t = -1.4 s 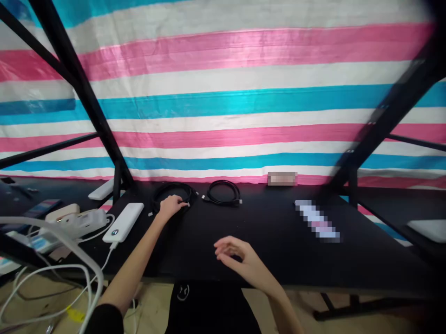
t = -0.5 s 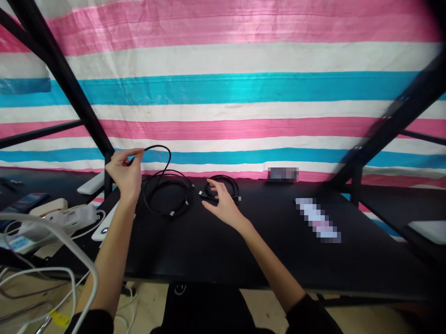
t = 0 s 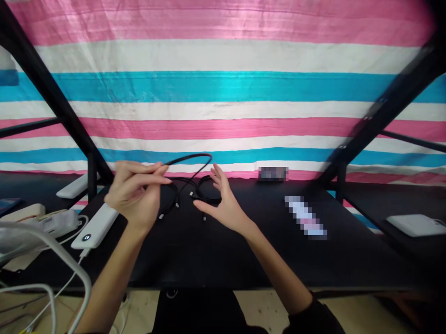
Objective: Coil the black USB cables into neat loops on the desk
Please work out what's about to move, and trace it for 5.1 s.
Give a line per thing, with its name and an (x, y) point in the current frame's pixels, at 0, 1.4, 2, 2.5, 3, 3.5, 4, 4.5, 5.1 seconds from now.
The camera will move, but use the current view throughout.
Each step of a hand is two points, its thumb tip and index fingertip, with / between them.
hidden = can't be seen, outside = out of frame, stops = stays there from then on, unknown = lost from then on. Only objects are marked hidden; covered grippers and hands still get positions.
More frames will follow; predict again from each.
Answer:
black USB cable: (199, 167) (262, 202) (260, 188) (217, 181) (217, 227) (234, 242) (224, 228) (213, 221) (212, 224)
left hand: (168, 167)/(166, 174) (130, 216)/(128, 215) (156, 223)/(156, 223) (183, 201)/(184, 202) (206, 213)/(208, 213) (174, 222)/(167, 217) (204, 215)/(214, 221) (201, 225)/(192, 228) (185, 207)/(179, 229)
right hand: (198, 200)/(214, 163) (419, 236)/(413, 234) unknown

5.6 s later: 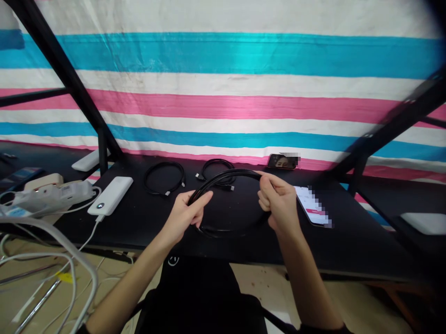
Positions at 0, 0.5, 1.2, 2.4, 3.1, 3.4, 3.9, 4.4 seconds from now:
black USB cable: (230, 199) (228, 188) (215, 184) (223, 162) (217, 150) (219, 157) (217, 170) (217, 172)
left hand: (212, 194)/(197, 209) (208, 204)/(197, 198) (204, 185)/(204, 196) (217, 158)/(209, 151) (191, 132)/(188, 147) (206, 150)/(199, 160) (207, 164)/(203, 164) (183, 178)/(172, 172)
right hand: (260, 176)/(251, 173) (270, 178)/(260, 172) (235, 202)/(235, 189) (233, 151)/(229, 148) (241, 137)/(235, 143) (241, 136)/(239, 146) (234, 167)/(232, 164) (235, 166)/(234, 161)

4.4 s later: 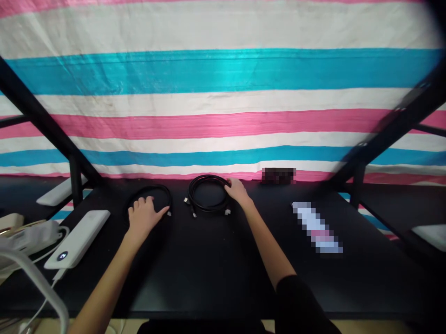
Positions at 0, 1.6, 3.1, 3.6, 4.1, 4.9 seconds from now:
black USB cable: (149, 202) (82, 203) (199, 286) outside hidden hidden
left hand: (167, 206)/(156, 199) outside/(8, 333) (36, 233)/(34, 257) outside outside unknown
right hand: (226, 185)/(226, 179) (170, 213)/(175, 198) unknown

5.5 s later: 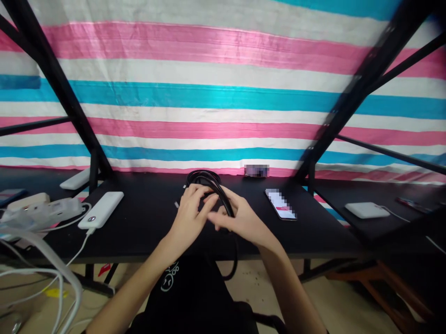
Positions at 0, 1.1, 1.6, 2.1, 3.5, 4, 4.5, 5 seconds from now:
black USB cable: (222, 218) (199, 196) (205, 196) (202, 199) (204, 181) stops
left hand: (215, 197)/(217, 194) (180, 193)/(171, 216) (185, 186)/(185, 194) (186, 180)/(186, 179) (185, 184)/(182, 180) (177, 195)/(177, 191) (177, 196)/(176, 197) (177, 195)/(176, 197)
right hand: (210, 209)/(205, 186) (220, 186)/(230, 203) (221, 182)/(221, 189) (214, 179)/(213, 179) (223, 184)/(226, 180) (226, 194)/(226, 190) stops

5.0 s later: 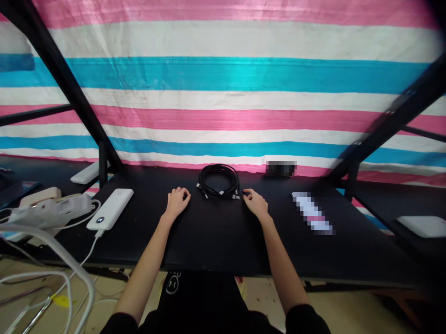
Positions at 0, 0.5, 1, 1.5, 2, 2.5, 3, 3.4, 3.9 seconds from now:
black USB cable: (219, 182) (219, 182) (219, 182) (219, 182) (219, 182) (219, 182) (219, 180) (195, 186) (166, 181)
black USB cable: (219, 180) (219, 180) (219, 180) (219, 180) (219, 180) (219, 180) (219, 179) (195, 184) (165, 180)
black USB cable: (219, 184) (219, 184) (219, 184) (219, 184) (219, 184) (219, 184) (219, 182) (197, 187) (167, 183)
left hand: (190, 195)/(188, 196) (190, 195)/(188, 196) (190, 195)/(188, 196) (189, 195)/(188, 197) (213, 196)/(214, 190) (223, 198)/(223, 189) (218, 195)/(217, 189) (193, 201)/(193, 197) (163, 196)/(165, 187)

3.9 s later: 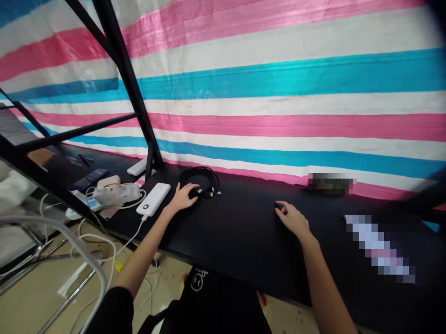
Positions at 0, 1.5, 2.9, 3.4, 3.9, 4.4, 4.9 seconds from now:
black USB cable: (198, 180) (176, 141) (271, 220) (260, 269) (293, 223) (276, 210) (277, 208)
left hand: (196, 195)/(198, 186) (187, 146)/(192, 147) (139, 196)/(143, 200) (128, 191)/(135, 190) (180, 189)/(193, 173) (186, 184)/(196, 171) (271, 200)/(283, 197)

